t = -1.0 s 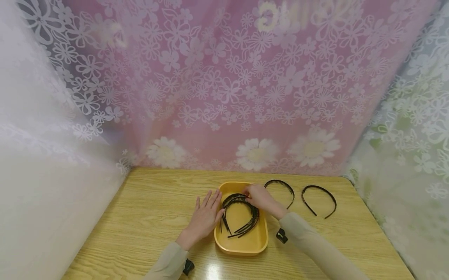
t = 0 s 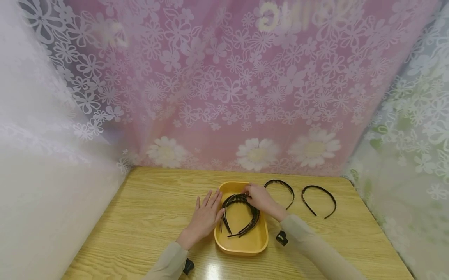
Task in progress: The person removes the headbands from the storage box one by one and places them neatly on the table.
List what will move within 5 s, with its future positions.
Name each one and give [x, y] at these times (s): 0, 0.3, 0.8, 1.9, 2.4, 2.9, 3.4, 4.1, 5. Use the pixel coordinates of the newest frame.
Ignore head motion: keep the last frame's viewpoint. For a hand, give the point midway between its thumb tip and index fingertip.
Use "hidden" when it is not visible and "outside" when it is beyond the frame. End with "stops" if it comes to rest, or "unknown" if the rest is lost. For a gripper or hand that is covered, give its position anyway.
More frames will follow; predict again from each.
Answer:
black toothed headband: [241, 214] [242, 214] [245, 215] [250, 204] [261, 198] [279, 196] [292, 198] [291, 217] [288, 234]
right hand: [249, 196] [249, 194] [250, 196] [258, 185] [269, 178] [288, 176] [299, 179] [295, 198] [286, 213]

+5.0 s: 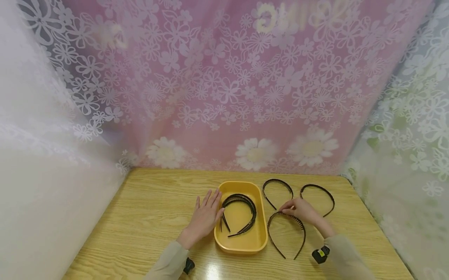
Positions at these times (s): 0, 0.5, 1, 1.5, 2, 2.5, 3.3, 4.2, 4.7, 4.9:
right hand: [285, 212] [286, 216] [286, 215] [282, 194] [265, 185] [252, 186] [245, 195] [247, 199] [247, 196] [248, 195]

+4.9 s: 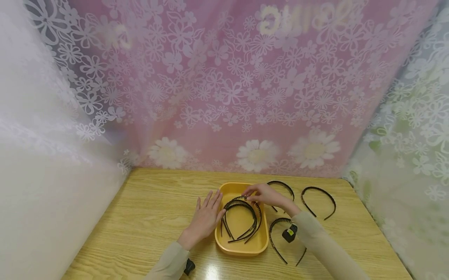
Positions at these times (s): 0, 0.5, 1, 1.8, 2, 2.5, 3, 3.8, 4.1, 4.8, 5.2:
black toothed headband: [244, 217] [245, 220] [246, 217] [253, 208] [257, 207] [273, 207] [289, 213] [318, 223] [325, 229] [331, 238] [334, 243]
right hand: [249, 197] [252, 198] [253, 195] [261, 187] [265, 186] [280, 186] [297, 191] [324, 201] [328, 207] [332, 215] [331, 220]

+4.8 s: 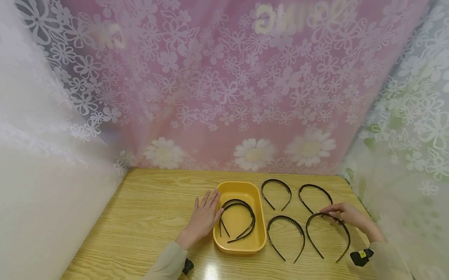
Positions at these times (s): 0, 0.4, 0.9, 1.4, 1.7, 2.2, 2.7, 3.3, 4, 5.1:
right hand: [329, 212] [328, 217] [328, 220] [328, 220] [326, 215] [318, 203] [302, 196] [277, 199] [260, 206] [260, 209]

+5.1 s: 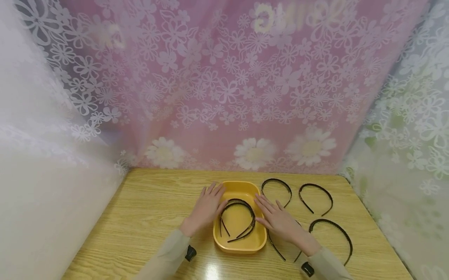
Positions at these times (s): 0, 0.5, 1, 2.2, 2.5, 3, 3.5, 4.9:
black toothed headband: [238, 218] [238, 218] [238, 217] [240, 207] [239, 197] [239, 186] [233, 183] [191, 184]
left hand: [232, 194] [242, 192] [239, 201] [239, 190] [238, 181] [235, 172] [227, 170] [184, 172]

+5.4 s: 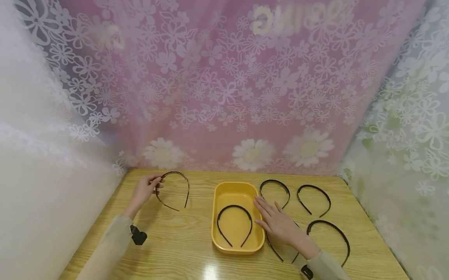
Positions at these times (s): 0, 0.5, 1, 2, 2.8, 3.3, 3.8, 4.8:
black toothed headband: [173, 190] [160, 199] [151, 207] [145, 213] stops
left hand: [168, 176] [158, 184] [152, 190] [149, 196] [156, 188] [173, 181] [199, 179] [232, 184]

